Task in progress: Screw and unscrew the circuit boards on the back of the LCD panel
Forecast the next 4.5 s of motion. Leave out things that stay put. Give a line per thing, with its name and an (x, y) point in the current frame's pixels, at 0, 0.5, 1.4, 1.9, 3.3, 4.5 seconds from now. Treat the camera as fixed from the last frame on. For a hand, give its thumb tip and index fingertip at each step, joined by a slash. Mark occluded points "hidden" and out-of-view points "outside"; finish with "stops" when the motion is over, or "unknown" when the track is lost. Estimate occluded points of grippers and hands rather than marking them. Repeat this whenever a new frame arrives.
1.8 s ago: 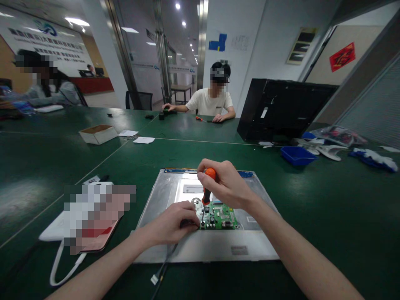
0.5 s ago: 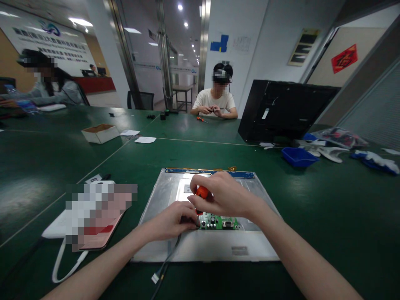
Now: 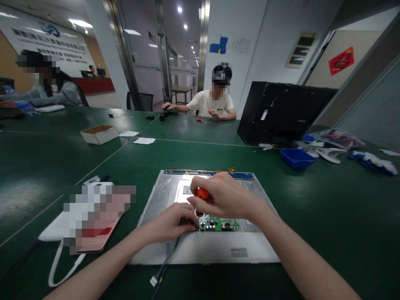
orange and black screwdriver: (202, 197) (200, 201) (202, 205) stops
right hand: (190, 200)/(196, 199) (187, 210)/(196, 201) (200, 214)/(200, 207) (197, 208)/(200, 204) (200, 211)/(203, 205) (199, 209)/(204, 206)

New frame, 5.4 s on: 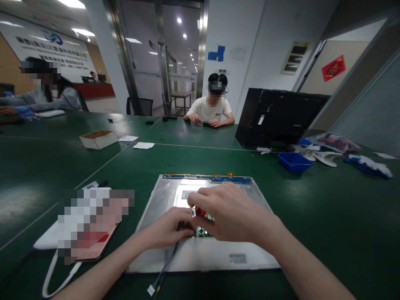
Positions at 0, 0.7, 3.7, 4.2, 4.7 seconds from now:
orange and black screwdriver: (200, 212) (201, 213) (227, 202) (217, 199) (218, 191)
right hand: (198, 217)/(199, 214) (197, 219)/(202, 216) (211, 210)/(225, 206) (206, 215)/(212, 204) (215, 201)/(216, 192)

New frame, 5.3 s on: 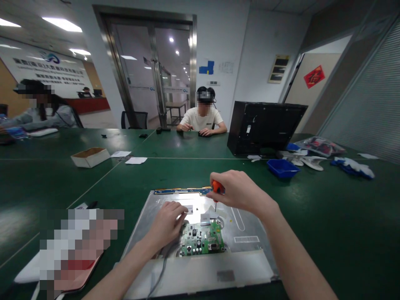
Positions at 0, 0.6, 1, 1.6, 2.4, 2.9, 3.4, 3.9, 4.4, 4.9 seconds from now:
orange and black screwdriver: (216, 190) (202, 196) (199, 203) (207, 189) (250, 202) (246, 203) (242, 202) (243, 202) (240, 203) (242, 198)
left hand: (185, 214)/(188, 216) (185, 212)/(188, 212) (183, 210)/(188, 210) (190, 209)/(192, 209) (215, 218)/(220, 218) (218, 223)/(221, 222) stops
right hand: (209, 196)/(217, 191) (203, 200)/(204, 199) (198, 210)/(197, 205) (205, 193)/(202, 192) (249, 183)/(245, 194) (247, 185)/(243, 194) (246, 185)/(242, 193) (247, 185)/(243, 194) (244, 186)/(241, 196) (248, 183)/(245, 193)

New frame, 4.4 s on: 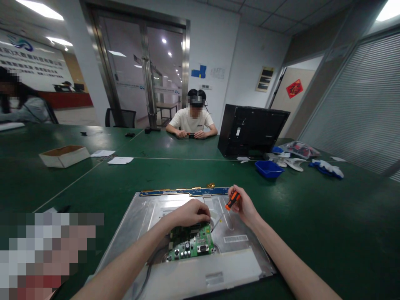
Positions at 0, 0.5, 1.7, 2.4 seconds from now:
orange and black screwdriver: (230, 203) (232, 198) (210, 197) (211, 198)
right hand: (234, 186)/(231, 196) (238, 183)/(235, 193) (209, 199)/(205, 191) (208, 203)/(208, 196)

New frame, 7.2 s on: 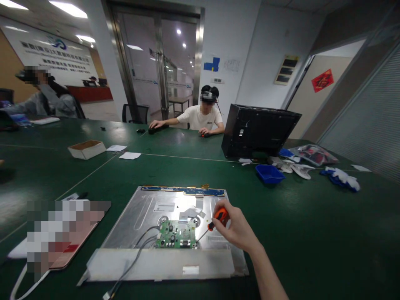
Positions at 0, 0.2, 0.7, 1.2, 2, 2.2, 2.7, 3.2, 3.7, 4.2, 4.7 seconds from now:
orange and black screwdriver: (216, 221) (215, 220) (213, 211) (197, 201) (213, 206) (212, 204) (195, 195) (195, 202) stops
right hand: (215, 221)/(215, 215) (214, 219)/(214, 214) (212, 211)/(212, 203) (192, 197)/(195, 191) (211, 197)/(215, 194) (209, 196)/(215, 192) (189, 196)/(194, 188) (195, 206)/(192, 200) stops

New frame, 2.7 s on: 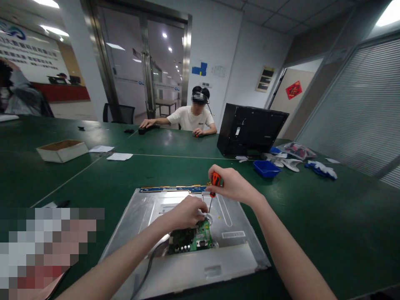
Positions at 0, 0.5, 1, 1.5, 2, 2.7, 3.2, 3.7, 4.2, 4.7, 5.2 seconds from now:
orange and black screwdriver: (214, 186) (214, 194) (213, 195) (213, 195) (214, 196) stops
right hand: (207, 189)/(211, 179) (214, 198)/(212, 192) (213, 199)/(210, 194) (215, 199)/(210, 193) (215, 198)/(210, 192) (210, 197)/(213, 193) (208, 198)/(213, 193) (209, 196)/(215, 192) (211, 198)/(214, 194) stops

